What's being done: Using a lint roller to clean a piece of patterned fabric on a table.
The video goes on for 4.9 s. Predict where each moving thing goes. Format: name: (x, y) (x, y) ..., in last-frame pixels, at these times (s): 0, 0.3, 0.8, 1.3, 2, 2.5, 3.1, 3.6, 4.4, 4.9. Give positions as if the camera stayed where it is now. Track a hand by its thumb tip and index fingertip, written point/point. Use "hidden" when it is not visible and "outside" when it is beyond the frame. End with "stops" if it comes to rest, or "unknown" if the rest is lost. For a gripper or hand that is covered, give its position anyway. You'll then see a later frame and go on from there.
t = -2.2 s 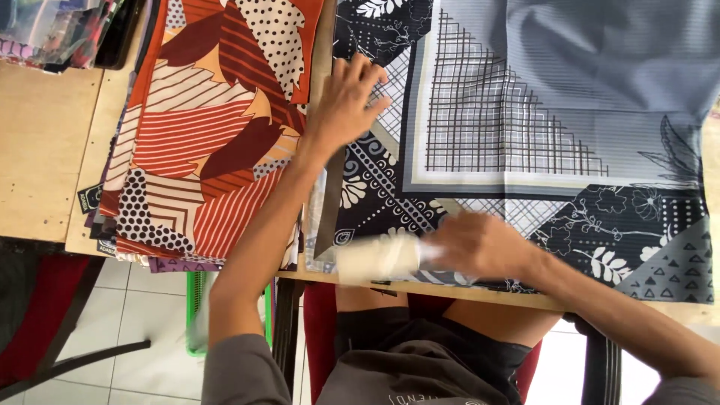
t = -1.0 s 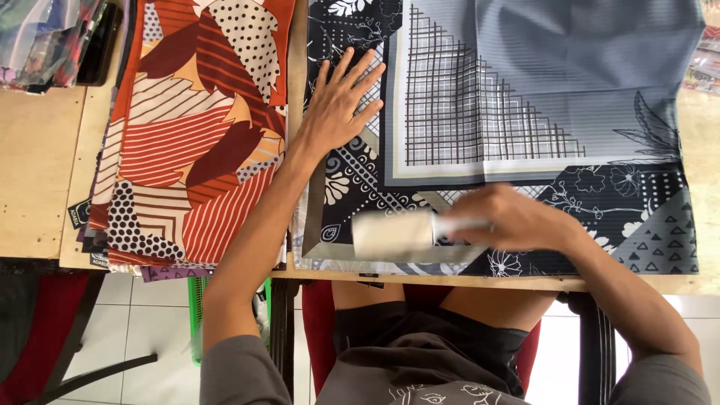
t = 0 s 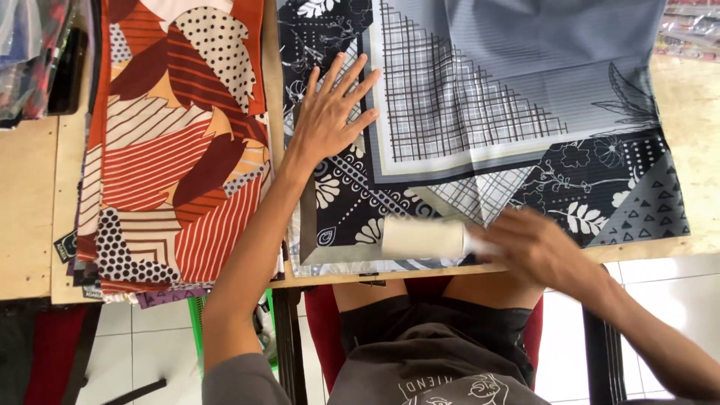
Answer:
white lint roller: (425, 239) (433, 179) (484, 97) (457, 140) (509, 113) (469, 142) (491, 137) (558, 128) (521, 200) (498, 222)
left hand: (379, 110)/(379, 67) (371, 105)/(371, 69) (372, 106)/(371, 71) (425, 160)/(406, 92) (424, 162)/(405, 92) (423, 161)/(406, 92) (418, 159)/(401, 92) (422, 169)/(412, 101) (424, 200)/(424, 116) (423, 201)/(425, 116)
right hand: (483, 249)/(470, 229) (480, 229)/(472, 213) (495, 164)/(484, 167) (485, 203)/(473, 199) (530, 171)/(513, 167) (502, 194)/(488, 187) (522, 189)/(508, 186) (554, 207)/(538, 203) (539, 271)/(525, 251) (521, 291)/(510, 279)

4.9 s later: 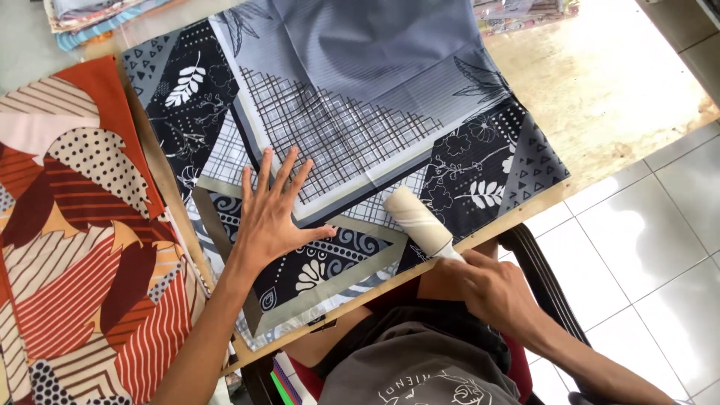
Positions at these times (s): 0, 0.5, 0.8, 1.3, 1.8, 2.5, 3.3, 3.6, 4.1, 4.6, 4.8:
white lint roller: (420, 222) (497, 168) (487, 168) (374, 243) (552, 148) (538, 150) (473, 175) (468, 185) (553, 148) (469, 173) (549, 139)
left hand: (339, 234)/(311, 159) (373, 259)/(357, 184) (387, 284)/(381, 204) (346, 238)/(320, 168) (348, 250)/(319, 171) (348, 251)/(320, 171) (343, 242)/(314, 171) (349, 264)/(323, 177) stops
right hand: (460, 277)/(449, 269) (523, 238)/(498, 223) (518, 229)/(495, 218) (419, 290)/(401, 283) (562, 212)/(543, 204) (546, 211)/(528, 206) (492, 243)/(478, 229) (488, 254)/(472, 245) (563, 209)/(545, 203) (494, 234)/(481, 223) (540, 200)/(528, 193)

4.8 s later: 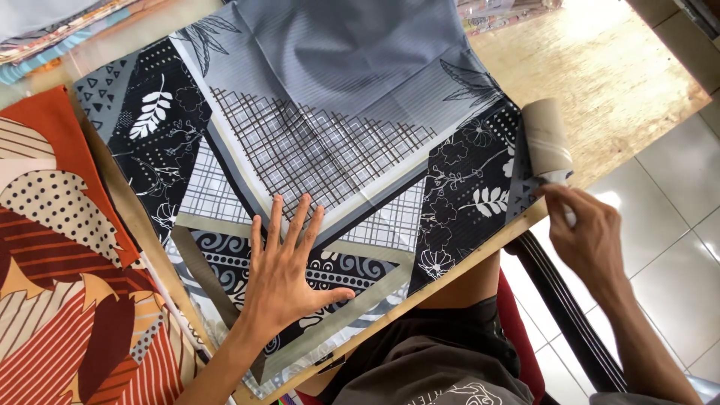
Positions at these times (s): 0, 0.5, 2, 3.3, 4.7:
white lint roller: (547, 139) (451, 152) (563, 142) (509, 149) (531, 158)
right hand: (543, 202)/(530, 196) (485, 207)/(467, 202) (569, 202)/(553, 195) (516, 226)/(503, 215) (530, 229)/(515, 219)

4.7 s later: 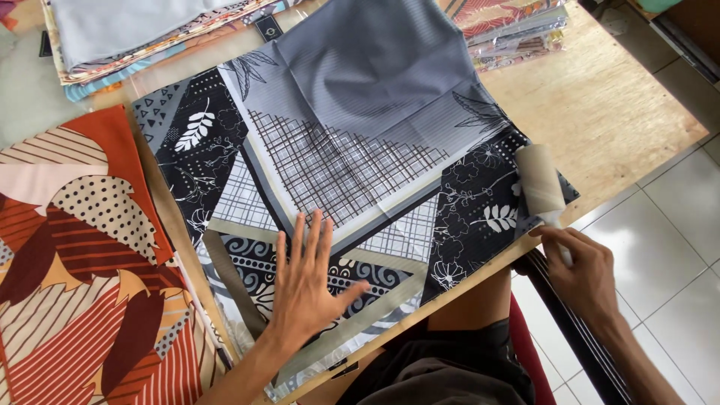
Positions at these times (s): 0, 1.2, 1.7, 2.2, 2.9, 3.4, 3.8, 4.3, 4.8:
white lint roller: (540, 181) (485, 186) (437, 193) (397, 236) (434, 222) (443, 233) (554, 168) (490, 205) (413, 273)
left hand: (369, 286)/(328, 216) (385, 317)/(342, 225) stops
right hand: (541, 248)/(526, 238) (511, 251)/(495, 236) (477, 240)/(461, 235) (452, 271)/(432, 270) (477, 274)/(461, 263) (499, 278)/(474, 274) (560, 232)/(548, 221) (525, 267)/(504, 258) (466, 318)/(446, 310)

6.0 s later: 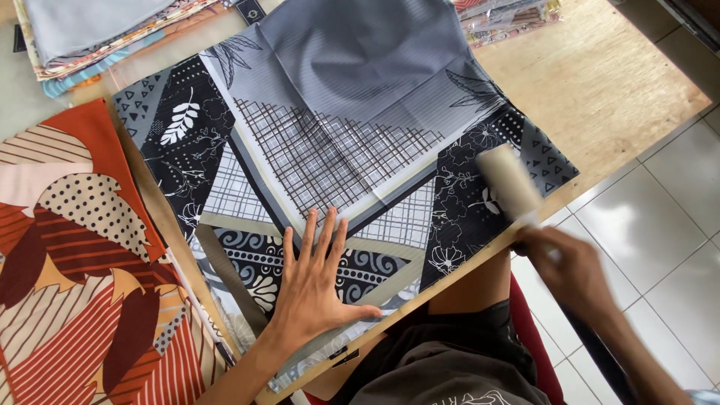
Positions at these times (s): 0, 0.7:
white lint roller: (510, 182) (492, 190)

